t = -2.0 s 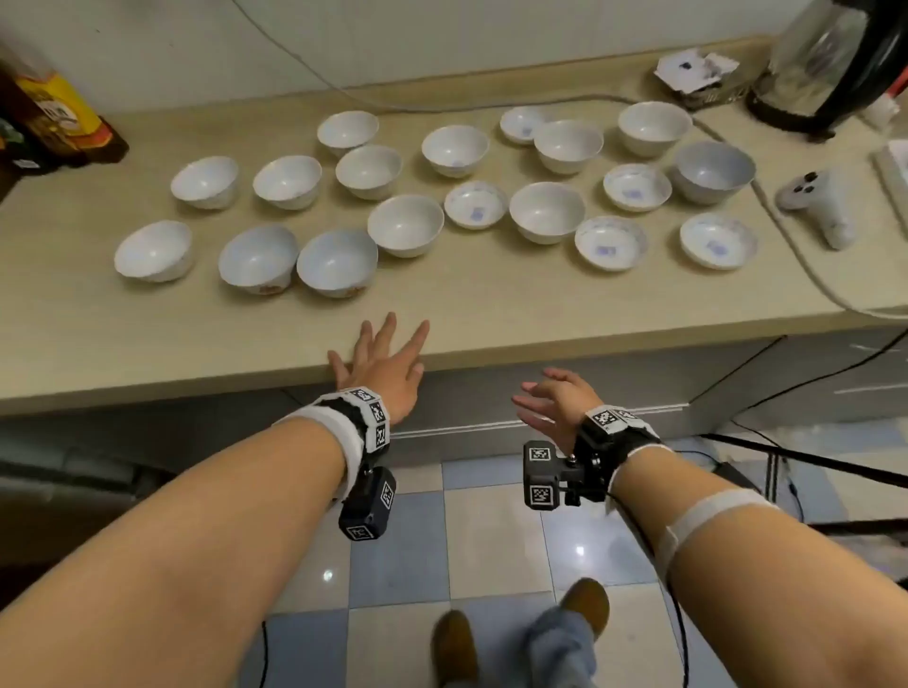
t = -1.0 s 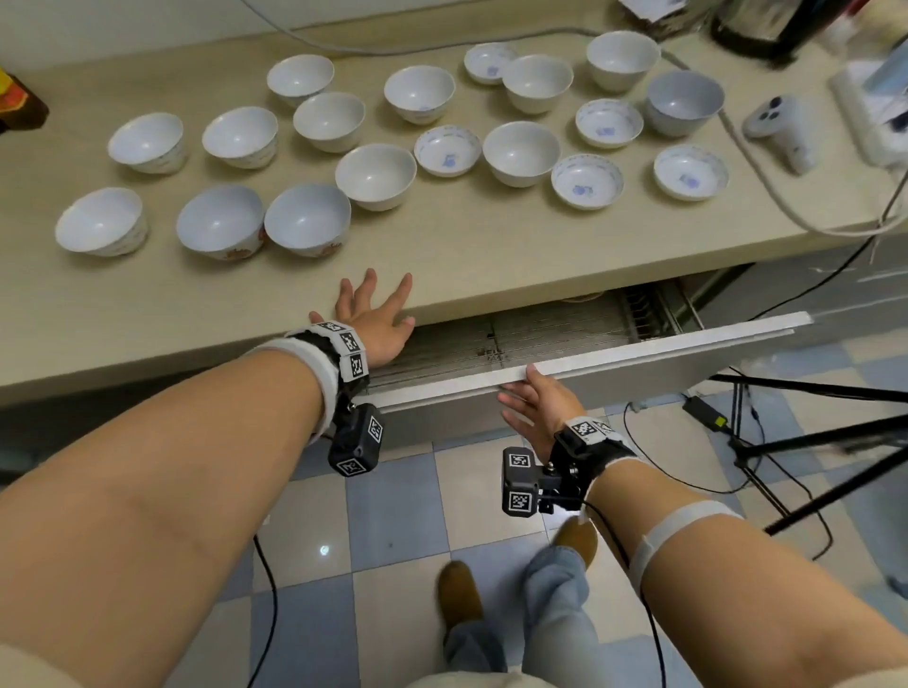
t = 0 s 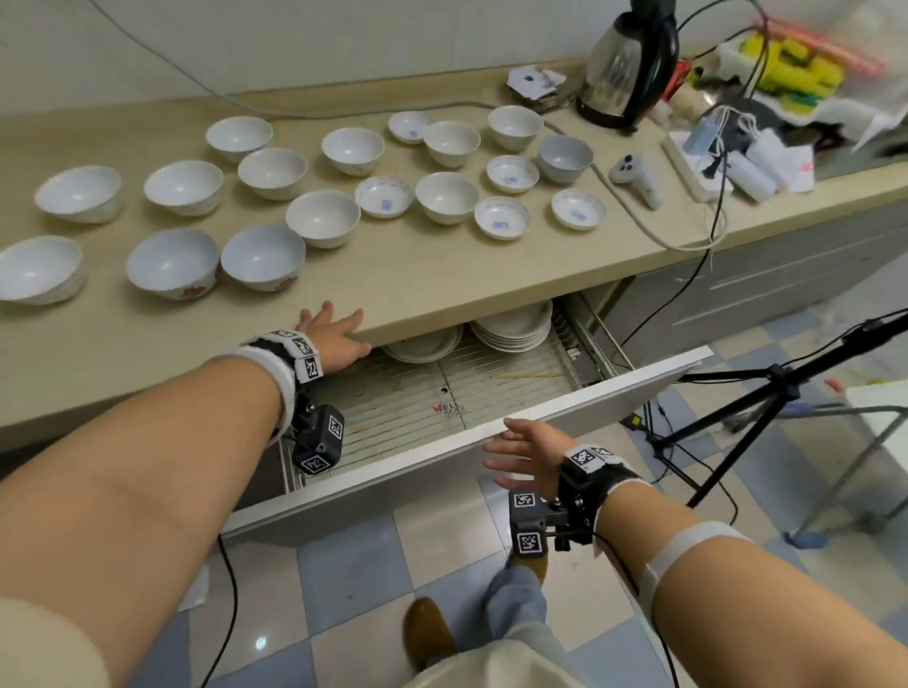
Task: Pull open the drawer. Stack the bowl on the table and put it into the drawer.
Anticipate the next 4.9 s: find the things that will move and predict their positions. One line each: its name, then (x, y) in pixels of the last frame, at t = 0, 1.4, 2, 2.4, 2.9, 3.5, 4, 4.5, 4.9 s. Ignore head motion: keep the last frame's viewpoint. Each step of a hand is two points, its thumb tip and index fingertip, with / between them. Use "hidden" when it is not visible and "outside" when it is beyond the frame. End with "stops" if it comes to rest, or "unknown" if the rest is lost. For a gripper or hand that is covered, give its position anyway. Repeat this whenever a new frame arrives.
white bowl with blue motif: (40, 271) (40, 271) (40, 271) (40, 271) (40, 271) (94, 295) (147, 295) (158, 294) (162, 298)
pale blue bowl with red pattern: (173, 262) (177, 264) (58, 216) (22, 254) (27, 261) (79, 261) (150, 288) (163, 291) (166, 294)
pale blue bowl with red pattern: (263, 257) (263, 257) (263, 257) (263, 257) (263, 257) (237, 270) (144, 276) (155, 284) (157, 288)
plain white bowl: (324, 218) (323, 211) (262, 205) (248, 235) (247, 242) (228, 230) (127, 227) (124, 238) (119, 244)
left hand: (366, 346)/(359, 311) (167, 292)/(167, 299) (22, 246)/(34, 243) outside outside (39, 284)/(51, 268) (71, 231)/(114, 267) (114, 262)/(121, 257) (117, 272)/(125, 257)
right hand: (502, 425)/(496, 441) (341, 223)/(350, 234) (303, 218)/(298, 210) (290, 241)/(287, 227) (289, 247)/(290, 235) (266, 242)/(277, 237) (180, 233)/(177, 227) (177, 241)/(177, 226) (160, 249)/(175, 246)

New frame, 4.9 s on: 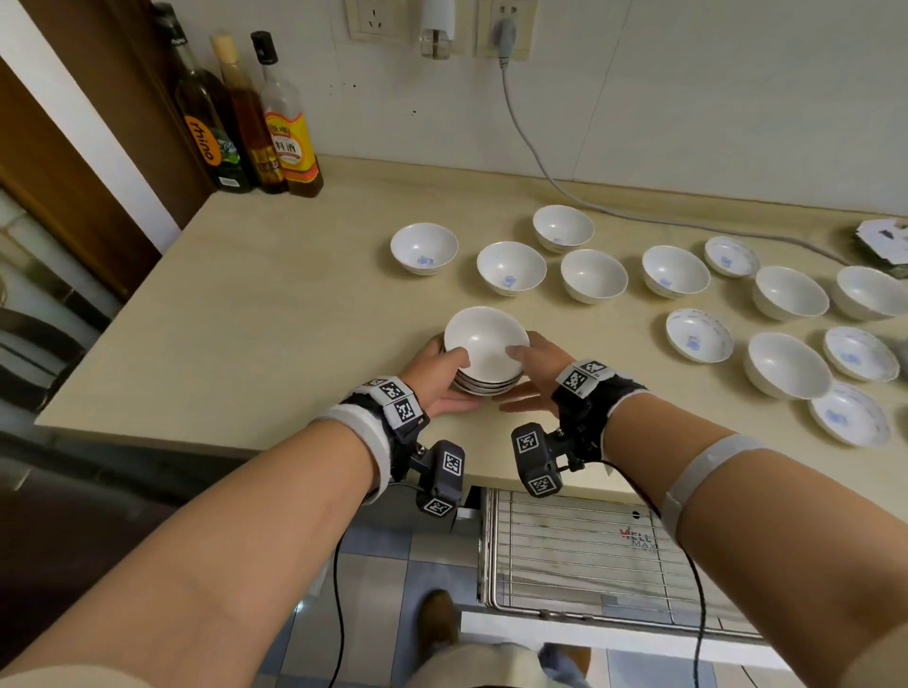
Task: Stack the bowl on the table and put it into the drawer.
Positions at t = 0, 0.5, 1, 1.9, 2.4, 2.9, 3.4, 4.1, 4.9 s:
white bowl with blue motif: (485, 393) (496, 471) (542, 599) hidden hidden hidden hidden hidden hidden
pale blue bowl with red pattern: (485, 387) (496, 465) (543, 589) hidden hidden hidden hidden hidden hidden
pale blue bowl with red pattern: (485, 383) (492, 458) (535, 576) hidden hidden hidden hidden hidden hidden
plain white bowl: (485, 343) (498, 414) (576, 547) (537, 557) (530, 558) (536, 549) stops
white bowl with blue motif: (511, 267) (511, 267) (511, 267) (511, 267) (511, 267) (511, 267) (511, 267) (510, 268) (417, 232)
plain white bowl: (593, 275) (593, 275) (593, 275) (593, 275) (593, 275) (593, 275) (593, 275) (594, 275) (572, 209)
left hand: (470, 365)/(465, 341) (481, 423)/(466, 401) (497, 591)/(491, 577) (498, 627)/(471, 629) (496, 627)/(467, 628) (517, 620)/(479, 620) (529, 408)/(533, 413) (515, 275)/(488, 281) (402, 245)/(392, 232)
right hand: (506, 351)/(506, 342) (515, 435)/(490, 412) (597, 569)/(555, 533) (560, 575)/(545, 549) (541, 562)/(539, 550) (586, 549)/(570, 549) (656, 404)/(636, 403) (617, 285)/(616, 287) (589, 225)/(593, 226)

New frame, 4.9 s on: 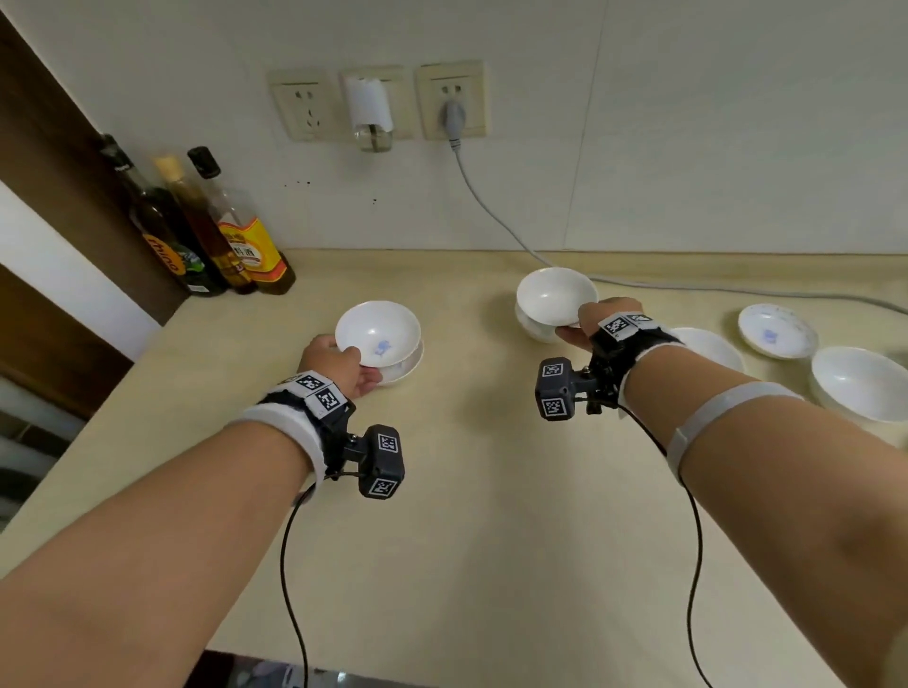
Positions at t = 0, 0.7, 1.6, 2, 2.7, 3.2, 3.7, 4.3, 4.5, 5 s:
white bowl with blue motif: (400, 372) (390, 378) (467, 439) (474, 438) (487, 560) outside outside hidden hidden hidden
white bowl with blue motif: (377, 335) (383, 348) (470, 434) (474, 433) (485, 550) outside outside hidden hidden hidden
plain white bowl: (556, 296) (550, 305) (473, 388) (472, 390) (475, 491) outside outside outside outside outside
white bowl with blue motif: (541, 331) (543, 335) (472, 428) (476, 428) (483, 537) outside outside hidden hidden hidden
left hand: (352, 359)/(346, 340) (353, 372)/(361, 356) (427, 399)/(439, 397) (453, 407)/(446, 392) (438, 512)/(441, 474) outside outside outside outside outside
right hand: (574, 319)/(583, 315) (564, 318)/(582, 317) (512, 394)/(504, 374) (507, 390)/(507, 365) (512, 511)/(484, 477) outside outside outside outside outside

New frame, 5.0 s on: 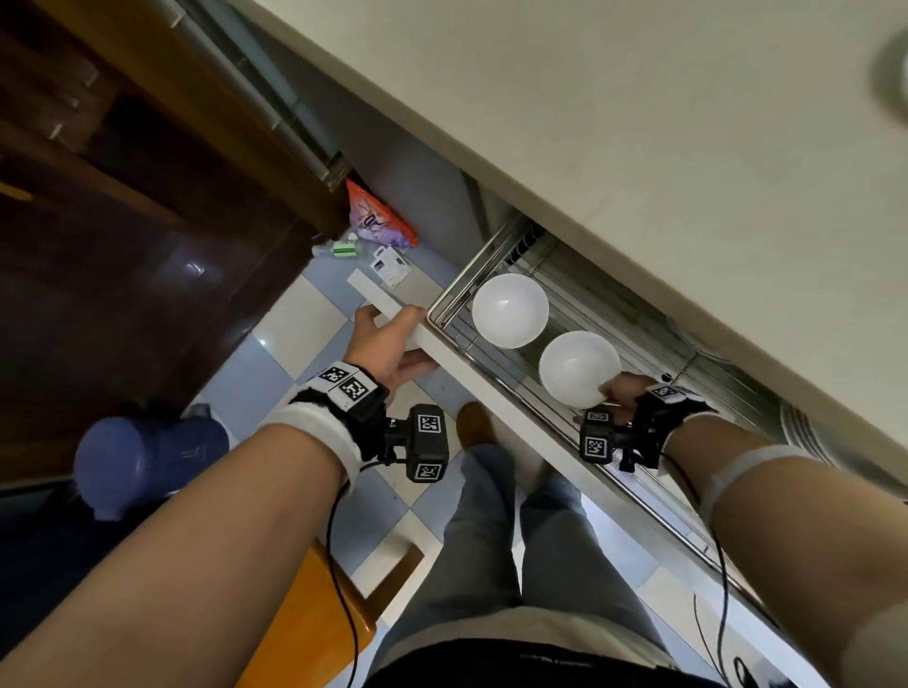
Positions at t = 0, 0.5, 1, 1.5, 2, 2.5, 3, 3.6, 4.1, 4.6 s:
left hand: (425, 314)/(401, 308) (420, 298)/(349, 267) (770, 233)/(794, 233) outside outside outside outside outside outside outside
right hand: (603, 387)/(603, 388) (618, 376)/(616, 370) outside outside outside outside outside outside outside outside

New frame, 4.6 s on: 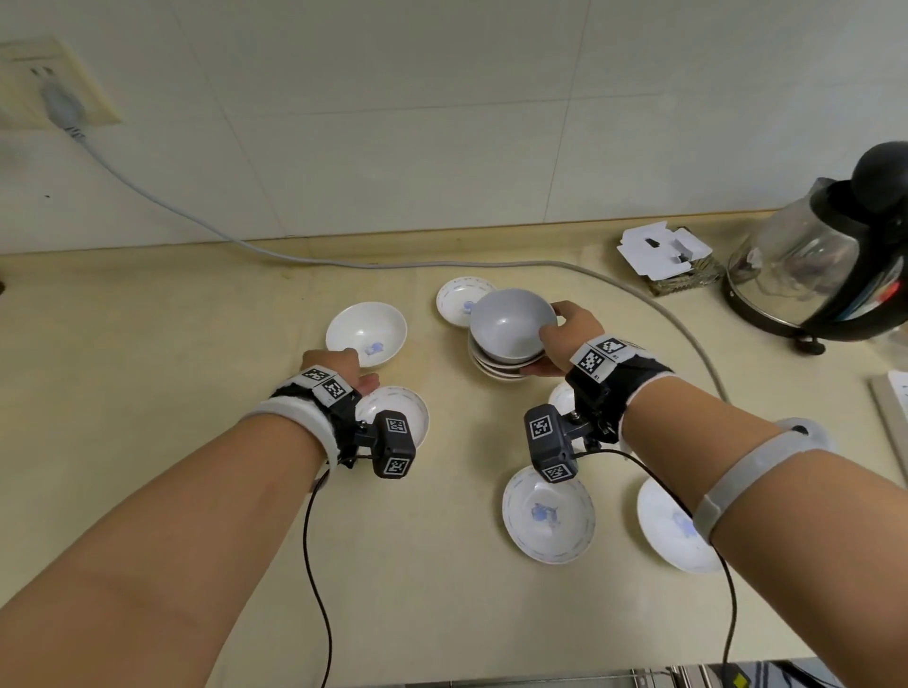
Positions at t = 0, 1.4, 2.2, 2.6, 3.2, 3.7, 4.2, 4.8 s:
large white bowl: (498, 376) (301, 576) outside outside hidden hidden hidden hidden
large white bowl: (499, 369) (313, 542) outside outside hidden hidden hidden hidden
large white bowl: (502, 362) (318, 535) outside outside hidden hidden hidden hidden
grey-blue bowl: (512, 325) (354, 504) outside outside outside stops
left hand: (356, 355)/(349, 355) (166, 636)/(177, 619) outside outside outside outside (340, 621)/(345, 622) (360, 358)/(341, 366)
right hand: (547, 335)/(543, 313) (390, 502)/(370, 456) outside outside/(479, 679) outside/(472, 680) outside (502, 570)/(479, 558) (523, 399)/(501, 401)

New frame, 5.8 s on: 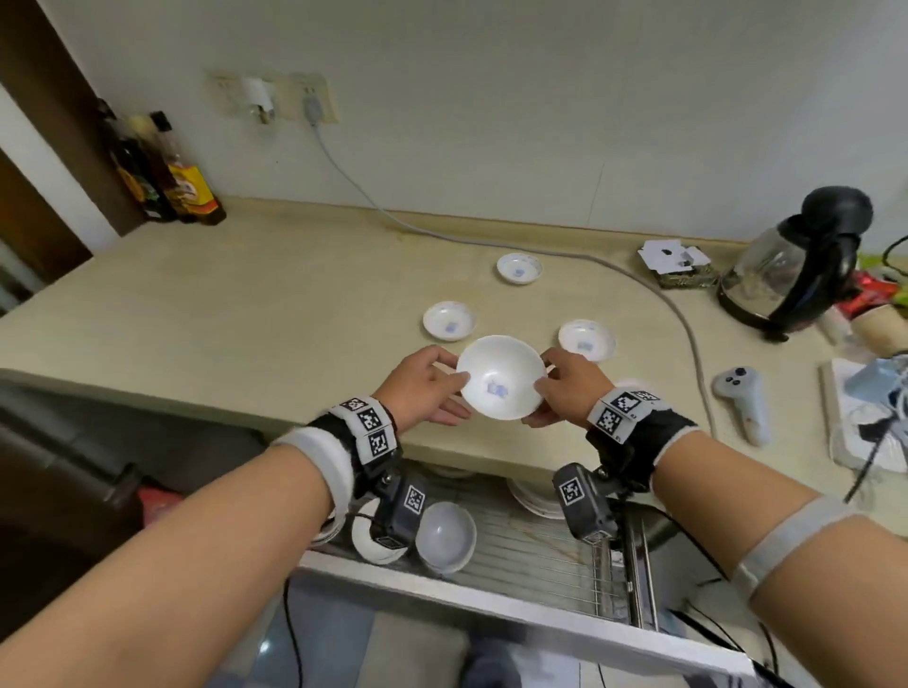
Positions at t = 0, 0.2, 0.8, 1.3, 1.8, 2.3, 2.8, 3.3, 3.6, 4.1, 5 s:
white bowl with blue motif: (501, 377) (508, 467) (527, 543) (500, 560) (496, 535) (379, 510) (379, 527) stops
shallow blue-patterned dish: (539, 386) (539, 386) (539, 386) (539, 386) (539, 386) (539, 386) (539, 386) (539, 386) (539, 386) (539, 386) (475, 314)
shallow blue-patterned dish: (633, 407) (633, 407) (633, 407) (633, 407) (633, 407) (633, 407) (633, 407) (633, 407) (633, 407) (633, 407) (607, 326)
left hand: (466, 377)/(462, 372) (434, 468)/(434, 473) (416, 565)/(398, 576) (412, 565)/(397, 582) (417, 563)/(400, 579) (337, 545)/(326, 553) (338, 546)/(327, 555) (338, 547)/(327, 559) (351, 544)/(332, 562) (493, 401)/(482, 402) (453, 322)/(449, 316)
right hand: (542, 387)/(532, 372) (547, 468)/(533, 460) (556, 549)/(548, 533) (531, 568)/(523, 554) (529, 541)/(517, 524) (404, 525)/(404, 500) (398, 531)/(409, 526) (403, 523)/(414, 522) (415, 510)/(409, 516) (647, 444)/(645, 447) (633, 349)/(631, 342)

